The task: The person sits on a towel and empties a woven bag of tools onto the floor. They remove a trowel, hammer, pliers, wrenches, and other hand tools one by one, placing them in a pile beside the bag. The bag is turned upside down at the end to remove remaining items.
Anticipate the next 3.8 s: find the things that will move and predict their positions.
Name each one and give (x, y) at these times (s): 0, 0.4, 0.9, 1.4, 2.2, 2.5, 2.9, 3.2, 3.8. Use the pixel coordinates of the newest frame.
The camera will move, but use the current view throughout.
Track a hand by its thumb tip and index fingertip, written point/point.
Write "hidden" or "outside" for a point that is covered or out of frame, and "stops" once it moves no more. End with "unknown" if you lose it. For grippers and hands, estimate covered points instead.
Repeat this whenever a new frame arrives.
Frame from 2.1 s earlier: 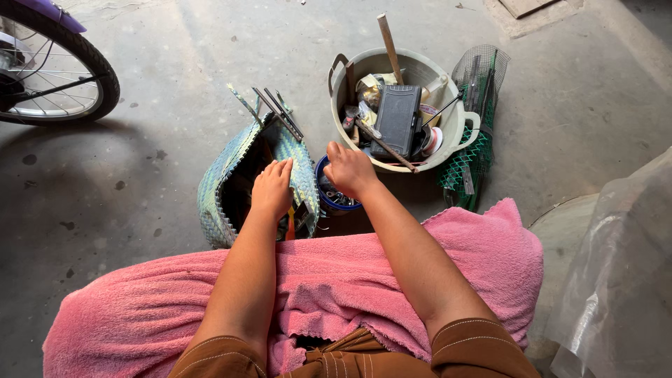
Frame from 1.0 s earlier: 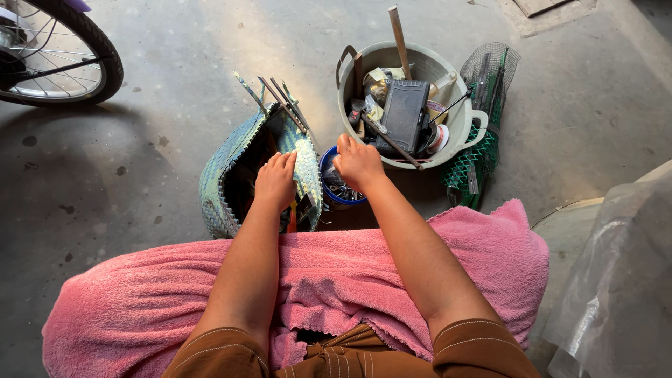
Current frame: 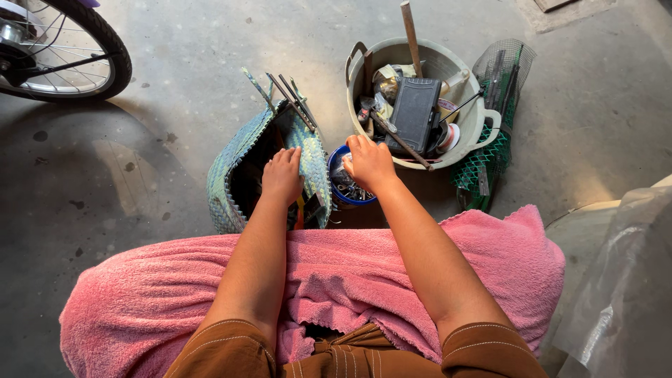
blue-green woven bag: (269, 173) (271, 172) (282, 172) (282, 170) (281, 167) (280, 170) (280, 170) (278, 170) (273, 173)
left hand: (300, 178)/(297, 147) (281, 180)/(270, 150) (248, 174)/(245, 152) (239, 172)/(230, 151) (242, 180)/(247, 164) (246, 182)/(251, 166) (247, 191)/(246, 166) (246, 192)/(240, 166) (249, 174)/(235, 146)
right hand: (344, 158)/(351, 145) (330, 165)/(331, 138) (300, 126)/(301, 116) (279, 194)/(277, 172) (267, 189)/(274, 157) (268, 187)/(266, 163) (277, 171)/(273, 161) (287, 148)/(285, 144) (279, 162)/(292, 172)

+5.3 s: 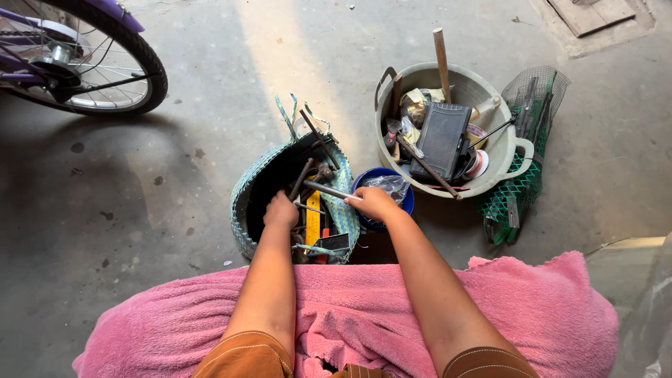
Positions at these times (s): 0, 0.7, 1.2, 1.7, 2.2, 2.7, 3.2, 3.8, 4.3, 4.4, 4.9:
rusty metal rod: (300, 181) (309, 187) (316, 190) (301, 126) (340, 139) (343, 158) (349, 145) (349, 125) (353, 142) (357, 149) (404, 178)
pointed metal trowel: hidden hidden hidden (302, 210) (289, 203) (278, 197) (324, 159) (329, 108) (330, 123) (328, 128) (416, 139)
steel-handled claw hammer: (326, 190) (339, 187) (335, 189) (373, 230) stops
left hand: (290, 206)/(283, 192) (305, 216)/(290, 200) (307, 213)/(312, 192) (313, 134)/(297, 109) (308, 198)/(302, 192) (306, 196)/(306, 197) (335, 166)/(339, 174) (343, 145)/(351, 145) (360, 156)/(360, 156) (363, 154)/(362, 155) (407, 185)/(408, 176)
right hand: (346, 202)/(354, 201) (347, 198)/(362, 197) (347, 195)/(361, 194) (335, 169)/(327, 189) (359, 169)/(366, 189) (360, 183)/(368, 195) (362, 166)/(361, 184) (365, 162)/(356, 179) (384, 172)/(368, 190) (389, 172)/(370, 187) (421, 177)/(398, 184)

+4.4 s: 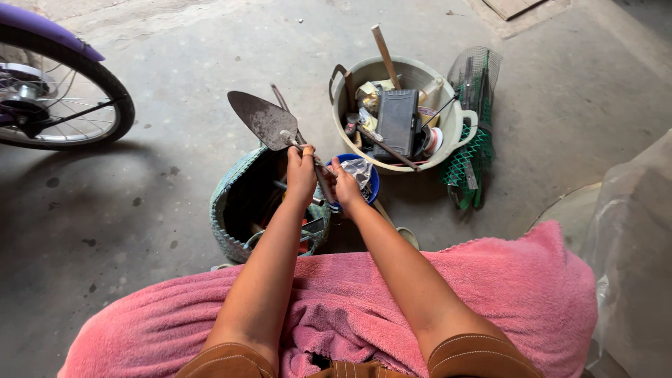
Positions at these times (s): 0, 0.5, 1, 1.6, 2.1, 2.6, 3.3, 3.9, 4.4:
blue-green woven bag: (269, 204) (269, 204) (269, 204) (266, 202) (262, 202) (265, 207) (271, 210) (262, 182) (276, 164)
rusty metal rod: (303, 143) (351, 162) (353, 173) (355, 184) (336, 190) (329, 193) (320, 196) (313, 142) (347, 158)
pointed metal trowel: (266, 122) (347, 122) (407, 136) (367, 149) (339, 152) (310, 154) (291, 151) (308, 106) (350, 123)
left hand: (308, 146)/(309, 148) (353, 167)/(354, 161) (378, 174)/(365, 161) (327, 222)/(312, 203) (314, 210)/(309, 211) (309, 217)/(302, 216) (217, 186)/(216, 190) (205, 147)/(206, 144) (242, 132)/(243, 124)
right hand: (336, 159)/(322, 176) (365, 158)/(348, 170) (384, 160)/(378, 166) (342, 177)/(345, 183) (321, 179)/(326, 185) (299, 189)/(320, 187) (303, 182)/(313, 184) (302, 148)/(308, 144) (335, 157)/(344, 155)

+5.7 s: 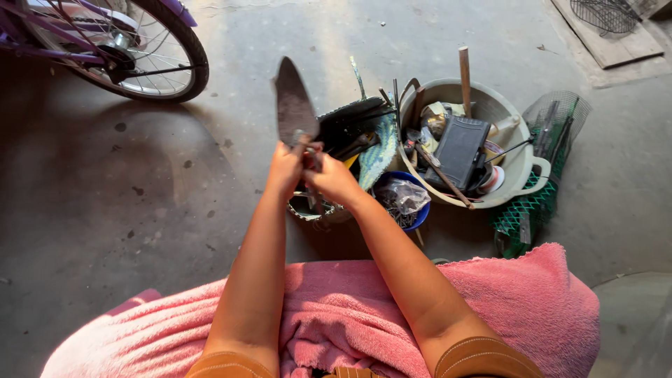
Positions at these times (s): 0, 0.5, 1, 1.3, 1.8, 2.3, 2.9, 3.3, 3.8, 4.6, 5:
rusty metal rod: (312, 173) (211, 160) (235, 174) (238, 180) (225, 182) (249, 179) (265, 195) (266, 189) stops
pointed metal trowel: (295, 107) (219, 118) (244, 154) (244, 172) (241, 175) (237, 160) (240, 179) stops
steel-handled claw hammer: (311, 156) (311, 156) (311, 156) (311, 156) (311, 156) (311, 156) (311, 156) (311, 156) (313, 159) (316, 162) (375, 158)
left hand: (308, 132)/(313, 141) (217, 136)/(210, 137) (254, 181)/(237, 167) (256, 194)/(237, 174) (228, 191)/(226, 184) (244, 167)/(223, 151) (260, 179)/(253, 181) (263, 146)/(258, 145) (318, 169)/(322, 151) (319, 167)/(313, 181) (362, 175)/(358, 182)
right hand: (305, 169)/(300, 158) (273, 170)/(268, 169) (279, 195)/(274, 182) (285, 192)/(283, 185) (282, 190)/(281, 185) (283, 189)/(283, 184) (286, 189)/(286, 185) (348, 130)/(344, 128) (328, 198)/(332, 191) (334, 189)/(333, 191) (370, 149)/(367, 159)

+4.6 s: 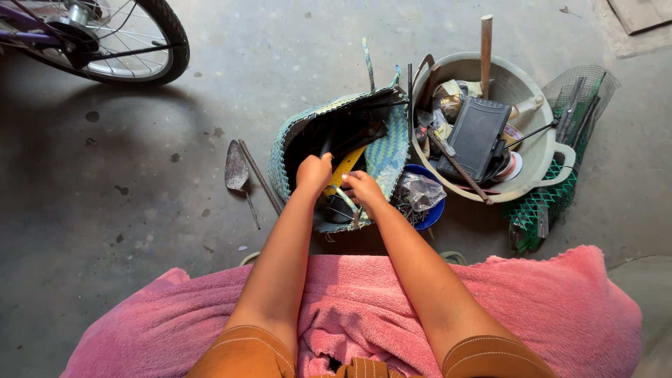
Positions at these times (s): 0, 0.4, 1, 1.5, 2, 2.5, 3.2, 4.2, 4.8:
steel-handled claw hammer: (326, 149) (392, 145) (393, 177) (402, 187) (401, 180) (403, 179) (457, 119) (298, 156) (277, 202)
wooden-handled hammer: hidden (322, 178) hidden hidden (325, 168) (351, 169) (532, 240) (216, 218) (224, 229)
left hand: (328, 153)/(322, 167) (378, 165)/(372, 171) (331, 190)/(303, 170) (324, 181)/(301, 180) (327, 166)/(313, 172) (345, 164)/(332, 172) (405, 173)/(387, 141) (271, 143)/(286, 148) (261, 188)/(259, 191)
right hand: (345, 176)/(344, 177) (384, 132)/(381, 142) (386, 162)/(384, 170) (391, 173)/(393, 182) (392, 165)/(392, 174) (394, 162)/(395, 172) (438, 100)/(433, 98) (289, 170)/(294, 156) (268, 207)/(276, 200)

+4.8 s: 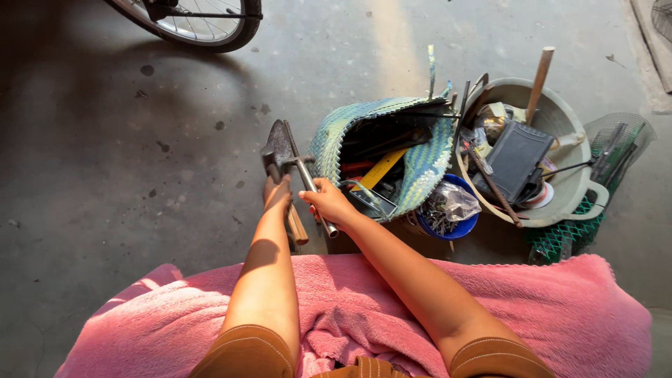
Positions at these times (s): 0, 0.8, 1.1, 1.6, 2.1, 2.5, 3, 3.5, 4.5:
steel-handled claw hammer: (312, 192) (316, 184) (321, 180) (298, 183) (282, 185) stops
wooden-handled hammer: (288, 207) (272, 175) (303, 190) stops
yellow try square: (379, 170) (379, 170) (379, 170) (379, 170) (379, 170) (379, 170) (379, 170) (379, 170) (394, 160)
left hand: (288, 176)/(285, 178) (289, 183)/(259, 160) (298, 161)/(294, 161) (303, 167)/(300, 163) (284, 171)/(278, 170) (290, 172)/(280, 166) (290, 164)/(271, 161) (375, 144)/(381, 130) (347, 164)/(339, 148)
right hand: (301, 195)/(308, 190) (310, 192)/(312, 174) (316, 187)/(319, 170) (308, 200)/(311, 173) (362, 169)/(375, 152) (367, 199)/(374, 183) (373, 195)/(379, 186) (374, 195)/(384, 185) (391, 189)/(396, 173)

